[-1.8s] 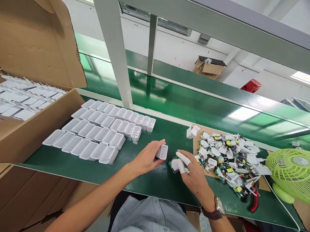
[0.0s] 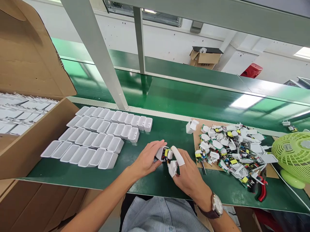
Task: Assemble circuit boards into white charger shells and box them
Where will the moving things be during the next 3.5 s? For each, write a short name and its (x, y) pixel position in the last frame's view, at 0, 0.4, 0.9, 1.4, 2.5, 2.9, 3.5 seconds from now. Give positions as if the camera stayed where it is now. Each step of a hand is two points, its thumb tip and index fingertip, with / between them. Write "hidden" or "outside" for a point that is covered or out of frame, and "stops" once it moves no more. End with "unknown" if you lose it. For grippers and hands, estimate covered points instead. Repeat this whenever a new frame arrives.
circuit board with white plug cap: (168, 154) (168, 154) (167, 153) (163, 150) (163, 154) (163, 153) hidden
left hand: (161, 159)/(165, 144) (162, 159)/(165, 143) (163, 159)/(164, 143) (161, 156)/(162, 140) (161, 156)/(161, 140) (162, 159)/(159, 138) (167, 167)/(162, 145)
right hand: (175, 163)/(170, 147) (175, 163)/(172, 145) (175, 162)/(171, 145) (174, 161)/(170, 153) (169, 160)/(166, 151) (168, 161)/(166, 150) (171, 153)/(164, 151)

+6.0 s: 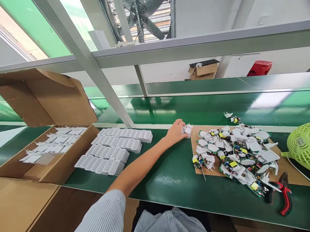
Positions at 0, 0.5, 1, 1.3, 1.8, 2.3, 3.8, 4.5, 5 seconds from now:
white charger shell: (148, 136) (148, 136) (150, 135) (150, 131) (163, 146) (162, 151) (158, 155) (161, 155) (159, 158)
circuit board with white plug cap: hidden hidden hidden (219, 153) (171, 166) (168, 163) (171, 164) (169, 161) (159, 156)
circuit board with white plug cap: (233, 119) (233, 119) (233, 119) (233, 119) (233, 119) (190, 116) hidden hidden hidden
left hand: (187, 137)/(186, 126) (188, 136)/(191, 120) (153, 137)/(151, 133) (152, 138)/(152, 138) (160, 149)/(161, 152) (158, 154)/(161, 156) (157, 162)/(157, 145) (161, 162)/(158, 144) (160, 163)/(157, 145)

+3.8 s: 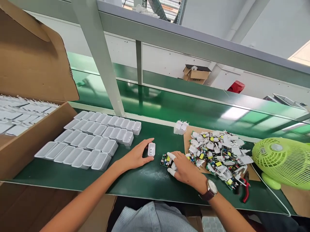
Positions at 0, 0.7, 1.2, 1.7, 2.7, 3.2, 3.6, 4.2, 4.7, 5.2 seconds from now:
white charger shell: (152, 150) (154, 150) (153, 153) (153, 154) (154, 155) stops
circuit board with white plug cap: (167, 160) (167, 157) (160, 152) (159, 151) (157, 152) (155, 150) (155, 154) (155, 154) (156, 155) hidden
left hand: (152, 157)/(154, 140) (155, 158)/(154, 139) (155, 159)/(155, 140) (154, 159)/(156, 141) (155, 161)/(157, 141) (153, 156)/(153, 137) (156, 160)/(151, 136) (154, 157)/(157, 148) (155, 158)/(155, 146) (159, 163)/(156, 145)
right hand: (171, 168)/(166, 156) (172, 164)/(173, 152) (168, 163)/(163, 147) (167, 161)/(159, 145) (163, 160)/(157, 145) (160, 160)/(155, 151) (162, 160)/(158, 151) (161, 159)/(158, 152) (160, 162)/(159, 151) (161, 150)/(155, 150)

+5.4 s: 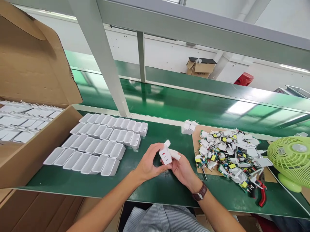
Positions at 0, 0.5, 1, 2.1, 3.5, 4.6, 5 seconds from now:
white charger shell: (166, 157) (171, 159) (171, 156) (180, 124) stops
white charger shell: (143, 129) (143, 129) (143, 129) (143, 129) (143, 129) (160, 148) (160, 151)
circuit board with white plug cap: hidden hidden hidden hidden hidden (190, 153) (174, 164)
left hand: (170, 167)/(164, 145) (167, 161)/(175, 151) (179, 161)/(177, 153) (183, 127)/(180, 114) (181, 118)/(180, 99) (163, 154)/(160, 155) (161, 159)/(161, 158)
right hand: (171, 152)/(165, 151) (165, 164)/(170, 143) (166, 164)/(170, 144) (171, 160)/(170, 154) (191, 178)/(189, 165) (189, 154)/(186, 148) (183, 170)/(177, 154)

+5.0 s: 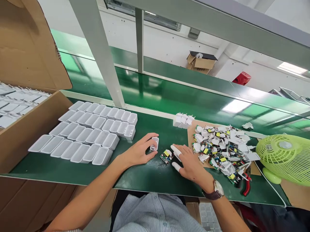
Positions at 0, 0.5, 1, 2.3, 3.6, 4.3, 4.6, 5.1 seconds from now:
white charger shell: (154, 144) (155, 145) (158, 148) (158, 148) (163, 147) (163, 148) (163, 150) (167, 148)
circuit board with white plug cap: (167, 157) (167, 156) (168, 150) (164, 148) (161, 144) (161, 148) (161, 149) hidden
left hand: (155, 151)/(155, 150) (157, 156)/(158, 134) (159, 155)/(163, 136) (159, 154)/(163, 136) (159, 151)/(158, 131) (158, 151)/(161, 142) (158, 151)/(161, 144) (165, 160)/(163, 139)
right hand: (176, 162)/(171, 147) (175, 160)/(171, 147) (175, 158)/(174, 144) (173, 157)/(169, 141) (168, 154)/(162, 146) (167, 154)/(163, 147) (166, 156)/(162, 148) (171, 146)/(164, 145)

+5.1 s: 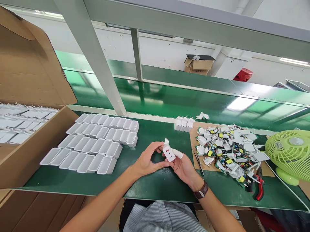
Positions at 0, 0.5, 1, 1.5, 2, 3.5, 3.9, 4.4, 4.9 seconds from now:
white charger shell: (169, 153) (170, 155) (171, 157) (168, 148) (173, 121) (173, 124) stops
white charger shell: (132, 139) (132, 139) (132, 139) (132, 139) (132, 139) (132, 139) (157, 147) (160, 152) (160, 153)
circuit board with white plug cap: hidden hidden hidden hidden hidden (164, 156) (171, 156) (167, 154) (166, 153)
left hand: (168, 165)/(164, 144) (162, 154)/(168, 150) (172, 163)/(173, 158) (169, 152)/(170, 149) (175, 124)/(172, 122) (131, 150)/(130, 146) (157, 155)/(157, 155) (164, 161)/(161, 139) (163, 158)/(162, 140)
right hand: (172, 150)/(166, 150) (169, 161)/(173, 148) (165, 165)/(168, 141) (166, 164)/(170, 141) (167, 163)/(167, 146) (172, 160)/(168, 146) (179, 162)/(173, 150) (174, 162)/(171, 149) (172, 160)/(170, 146)

